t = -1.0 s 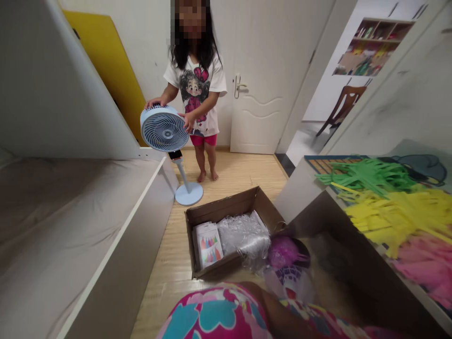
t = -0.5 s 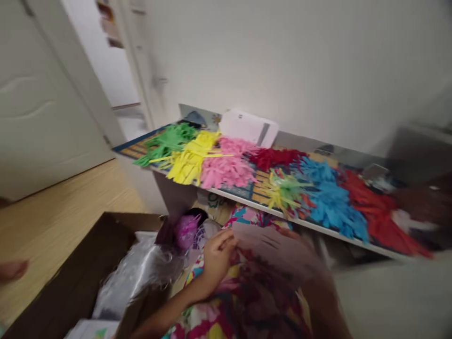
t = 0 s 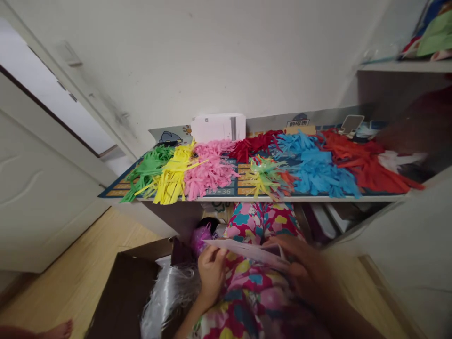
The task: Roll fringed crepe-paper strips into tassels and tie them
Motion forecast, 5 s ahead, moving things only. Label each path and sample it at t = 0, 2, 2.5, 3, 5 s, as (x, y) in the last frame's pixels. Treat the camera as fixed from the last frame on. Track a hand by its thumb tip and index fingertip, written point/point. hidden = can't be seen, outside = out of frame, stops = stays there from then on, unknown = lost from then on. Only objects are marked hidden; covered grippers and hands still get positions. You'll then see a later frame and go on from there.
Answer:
white printed paper sheet: (247, 251) hidden (258, 263) (252, 255) (259, 253)

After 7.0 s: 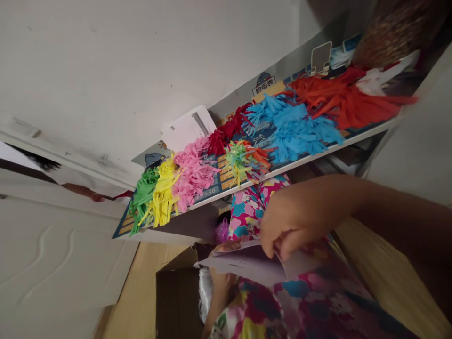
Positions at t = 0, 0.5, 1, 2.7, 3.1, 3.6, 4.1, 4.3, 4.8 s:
white printed paper sheet: (251, 264) (253, 255) (251, 241) (249, 248) (252, 241) (258, 240) (255, 246) (253, 252) (208, 217)
left hand: (226, 249)/(226, 255) (237, 250)/(237, 257) (232, 242)/(233, 249) (232, 245)/(234, 246) (225, 241)/(230, 240) (211, 258)/(220, 249) (213, 266)/(216, 255) (202, 285)/(215, 271) (221, 286)/(206, 267)
right hand: (284, 266)/(278, 266) (300, 272)/(298, 252) (278, 243)/(280, 236) (273, 252)/(282, 255) (279, 233)/(279, 233) (290, 228)/(290, 222) (279, 230)/(285, 228) (281, 239)/(285, 231) (252, 253)/(261, 241)

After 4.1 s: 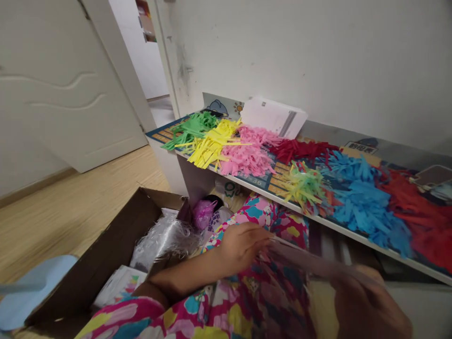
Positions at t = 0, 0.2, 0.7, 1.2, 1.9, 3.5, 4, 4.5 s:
white printed paper sheet: (314, 264) (311, 266) (280, 202) (270, 195) (272, 187) (330, 183) (321, 242) (306, 235)
left hand: (267, 244)/(277, 238) (261, 251)/(271, 250) (263, 263)/(256, 238) (254, 230)/(251, 232) (256, 227)/(253, 235) (262, 219)/(259, 214) (304, 218)/(277, 221) (308, 215)/(307, 207)
right hand: (337, 271)/(339, 274) (337, 280)/(331, 273) (300, 264)/(304, 261) (273, 237)/(280, 247) (270, 232)/(272, 240) (279, 242)/(264, 250) (300, 261)/(307, 253) (351, 224)/(350, 227)

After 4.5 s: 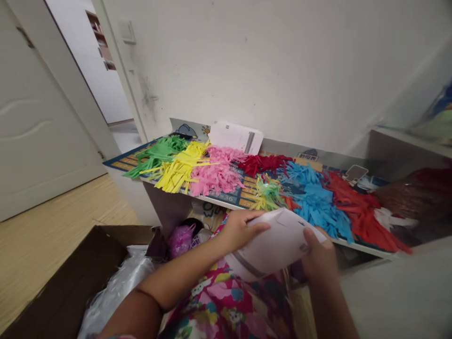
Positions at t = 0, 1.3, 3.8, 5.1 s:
white printed paper sheet: (272, 245) (263, 251) hidden (258, 276)
brown kraft envelope: (309, 164) (309, 164) (325, 167) (264, 238)
left hand: (269, 226)/(269, 218) (246, 217)/(255, 225) unknown
right hand: (302, 226)/(305, 229) (284, 235)/(286, 239) (356, 171)/(359, 167) (290, 223)/(285, 223)

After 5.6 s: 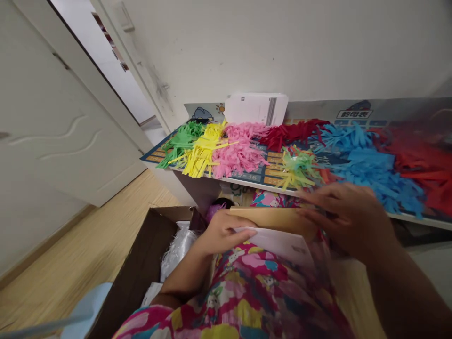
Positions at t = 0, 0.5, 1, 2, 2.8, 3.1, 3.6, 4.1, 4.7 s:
white printed paper sheet: (281, 248) (281, 248) (296, 282) (296, 259) (291, 249) (291, 250) (286, 243) (294, 245) (293, 248)
brown kraft envelope: (272, 219) (262, 214) (270, 225) (278, 233) (272, 222) (274, 223) (274, 223) (278, 223) (273, 217)
left hand: (257, 231)/(257, 235) (258, 230)/(256, 234) (256, 247)/(256, 246) (264, 243)/(269, 244) (265, 234)/(268, 238) (266, 236)/(269, 238) (268, 234)/(271, 234) (271, 234)/(272, 235) (269, 231)/(268, 234)
right hand: (295, 209)/(291, 198) (281, 209)/(271, 211) (278, 212)/(274, 212) (282, 225)/(281, 229) (295, 223)/(280, 221) (281, 216)/(278, 214) (282, 216)/(283, 223) (282, 222)/(283, 224) (295, 217)/(277, 217)

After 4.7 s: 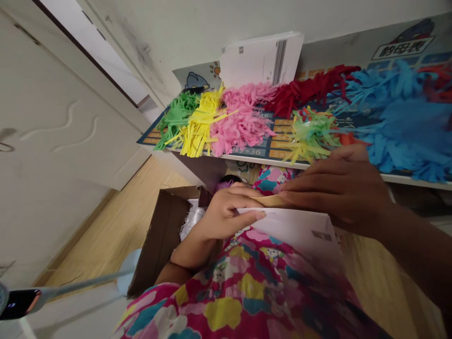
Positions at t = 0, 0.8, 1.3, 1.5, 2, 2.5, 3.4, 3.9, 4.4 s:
white printed paper sheet: (297, 235) (292, 231) (292, 231) (290, 224) (290, 192) (292, 190) (284, 190) (290, 218) (275, 214)
brown kraft envelope: (274, 201) (274, 200) (280, 197) (285, 188) (292, 163) (293, 163) (290, 164) (291, 194) outside
left hand: (268, 216)/(267, 219) (269, 215)/(270, 218) (270, 209)/(271, 212) (268, 202)/(268, 205) (261, 186)/(265, 189) (264, 188)/(266, 190) (260, 192)/(262, 194) (260, 202)/(269, 203) (233, 180)/(238, 182)
right hand: (301, 203)/(278, 202) (303, 201)/(279, 197) (300, 202)/(285, 200) (314, 182)/(310, 186) (278, 198)/(283, 202) (274, 191)/(279, 196) (291, 196)/(305, 206) (337, 196)/(335, 197) outside

